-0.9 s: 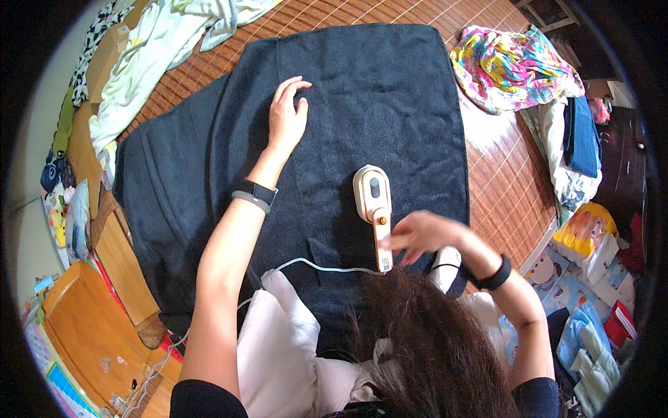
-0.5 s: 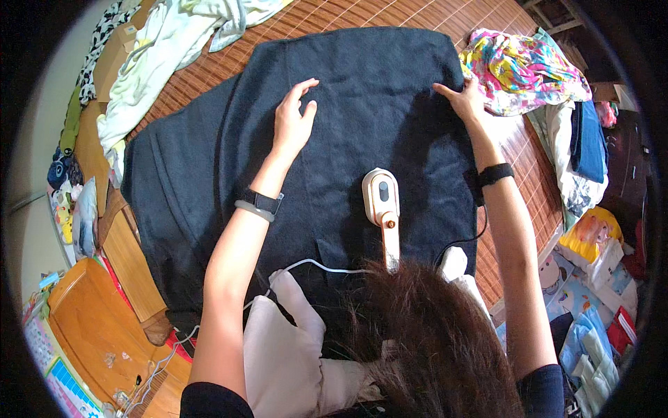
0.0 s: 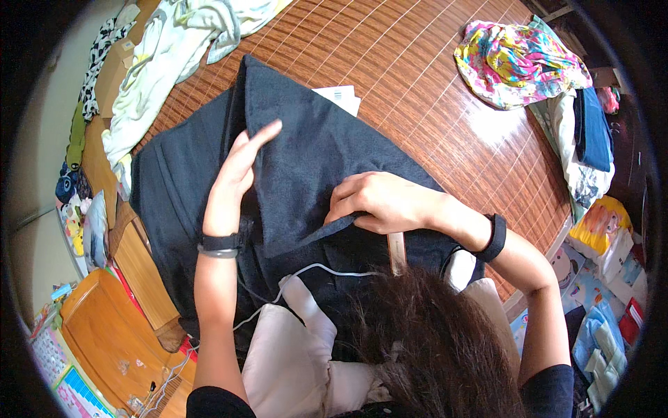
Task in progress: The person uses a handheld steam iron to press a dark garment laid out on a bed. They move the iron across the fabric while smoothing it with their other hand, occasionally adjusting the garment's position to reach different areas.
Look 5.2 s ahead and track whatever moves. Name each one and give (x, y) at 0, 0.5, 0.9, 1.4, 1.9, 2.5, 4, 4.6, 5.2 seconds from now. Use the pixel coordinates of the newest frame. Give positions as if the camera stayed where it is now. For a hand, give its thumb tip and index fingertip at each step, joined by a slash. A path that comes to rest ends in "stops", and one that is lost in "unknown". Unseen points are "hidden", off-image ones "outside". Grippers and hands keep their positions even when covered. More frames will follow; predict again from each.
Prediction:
white handheld steam iron: (396, 247) (396, 247) (396, 247) (396, 247) (396, 247) (396, 247) (369, 156) (333, 161) (327, 116)
large dark fabric garment: (292, 193) (279, 202) (262, 202) (274, 196) (303, 209) (313, 190) (296, 206) stops
white paper tags: (340, 99) (319, 104) (260, 126) hidden hidden hidden hidden hidden hidden
left hand: (268, 115)/(281, 117) (262, 178)/(267, 150) (268, 226)/(278, 175) (286, 143)/(297, 124) (340, 66)/(343, 54) (331, 124)/(321, 93) (292, 138)/(276, 117) (283, 141)/(275, 124) (283, 141)/(276, 125)
right hand: (353, 224)/(330, 220) (343, 120)/(339, 124) (253, 90)/(240, 88) (285, 98)/(287, 115) (418, 116)/(439, 78) (413, 108)/(410, 80) (387, 181)/(383, 171) (350, 157)/(362, 175) (338, 105)/(349, 129)

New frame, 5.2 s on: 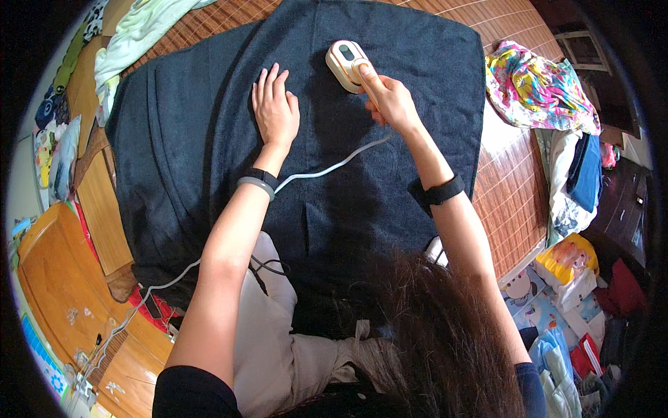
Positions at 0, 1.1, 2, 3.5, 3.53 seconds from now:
white handheld steam iron: (354, 71) (346, 26) (349, 33) (334, 153) (332, 150)
right hand: (362, 66)/(361, 94) (345, 15)/(348, 47) (348, 24)/(351, 55) (335, 165)/(325, 179) (334, 160)/(325, 175)

